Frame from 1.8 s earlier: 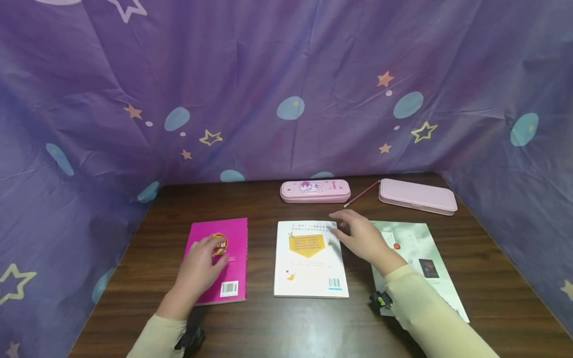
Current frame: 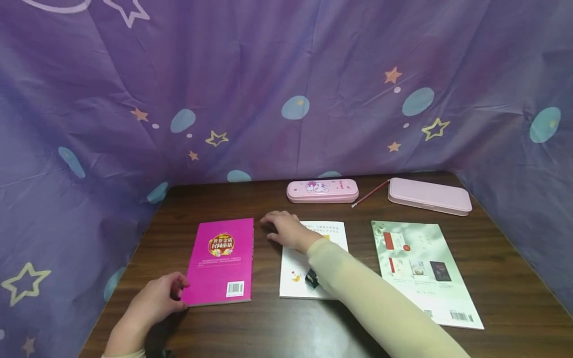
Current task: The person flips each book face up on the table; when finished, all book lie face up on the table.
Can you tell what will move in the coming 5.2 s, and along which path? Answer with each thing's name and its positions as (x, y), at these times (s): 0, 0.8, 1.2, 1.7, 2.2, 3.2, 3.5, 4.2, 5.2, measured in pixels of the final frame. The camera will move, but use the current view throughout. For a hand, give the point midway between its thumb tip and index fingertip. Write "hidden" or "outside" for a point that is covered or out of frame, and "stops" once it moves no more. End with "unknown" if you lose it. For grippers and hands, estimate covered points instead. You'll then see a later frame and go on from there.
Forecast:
magenta fairy-tale book: (221, 261) (221, 261) (226, 263) (225, 265) (224, 258) (229, 231) (227, 226) (221, 223) (229, 256)
left hand: (199, 293) (198, 293) (198, 290) (196, 289) (197, 285) (192, 256) (186, 248) (178, 240) (193, 264)
right hand: (272, 228) (263, 231) (267, 232) (269, 230) (271, 230) (280, 218) (280, 211) (278, 206) (275, 231)

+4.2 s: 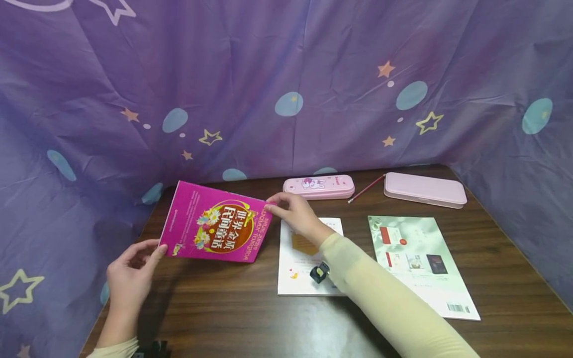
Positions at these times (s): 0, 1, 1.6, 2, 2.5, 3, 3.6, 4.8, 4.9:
magenta fairy-tale book: (217, 223) (226, 256) stops
left hand: (174, 242) (190, 265) (194, 274) (195, 274) (201, 251) (208, 238) (208, 239) (196, 258) (196, 259)
right hand: (274, 204) (271, 229) (271, 236) (271, 240) (271, 262) (273, 277) (272, 277) (277, 246) (276, 242)

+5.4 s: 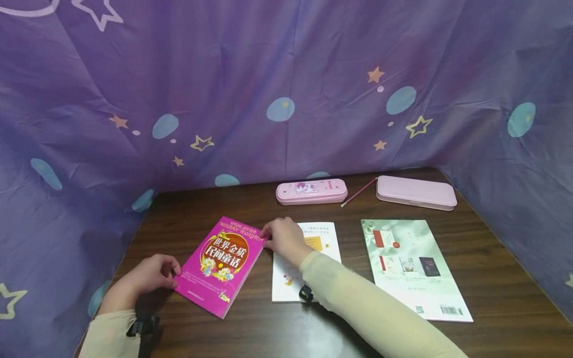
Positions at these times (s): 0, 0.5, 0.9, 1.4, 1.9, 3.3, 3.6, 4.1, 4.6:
left hand: (189, 276) (192, 287) (195, 292) (227, 261) (266, 270) (285, 292) (284, 292) (283, 292) (280, 288)
right hand: (270, 239) (266, 233) (267, 232) (282, 237) (312, 234) (342, 231) (342, 231) (343, 231) (346, 228)

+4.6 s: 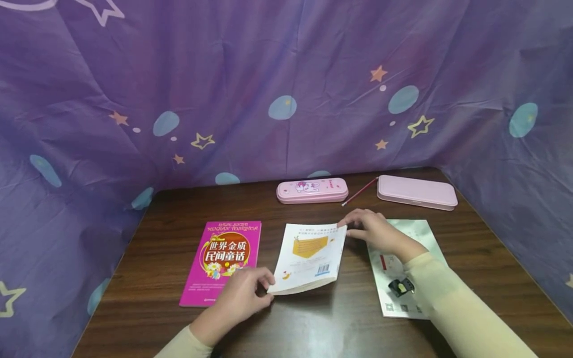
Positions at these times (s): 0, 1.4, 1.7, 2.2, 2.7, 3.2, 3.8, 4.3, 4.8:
white book with orange bear cover: (310, 258) (310, 239) (313, 256) (316, 268) stops
left hand: (281, 288) (280, 269) (282, 281) (289, 300) (293, 304) (283, 276) (281, 251) (281, 253) (280, 261)
right hand: (347, 227) (353, 210) (348, 225) (344, 234) (347, 245) (357, 267) (363, 284) (364, 282) (364, 266)

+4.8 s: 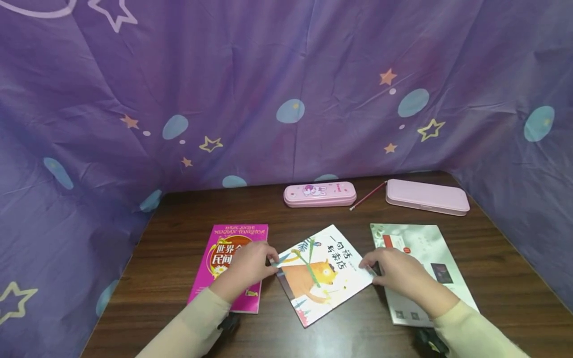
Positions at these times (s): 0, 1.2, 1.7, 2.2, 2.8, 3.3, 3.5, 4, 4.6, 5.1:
left hand: (287, 265) (289, 288) (298, 296) (299, 297) (315, 283) (350, 294) (361, 299) (389, 306) (400, 316) (396, 314)
right hand: (372, 272) (360, 239) (353, 232) (353, 234) (377, 240) (416, 242) (429, 239) (442, 236) stops

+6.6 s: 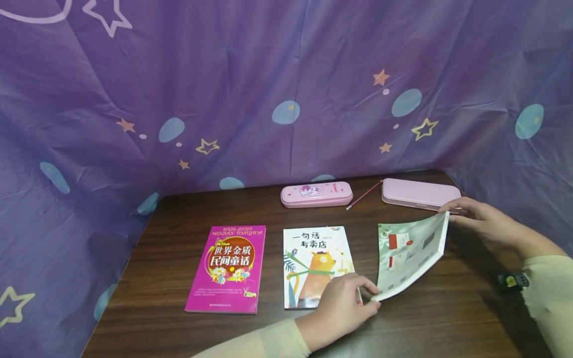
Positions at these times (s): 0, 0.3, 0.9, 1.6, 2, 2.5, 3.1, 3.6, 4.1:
pale green and white magazine: (412, 254) (415, 245) (421, 242) (422, 268) stops
left hand: (384, 294) (387, 287) (389, 280) (390, 295) (390, 299) (387, 302) (365, 260) (370, 252) (361, 245)
right hand: (449, 214) (455, 204) (455, 200) (448, 233) (447, 236) (441, 238) (455, 251) (466, 270) (477, 281)

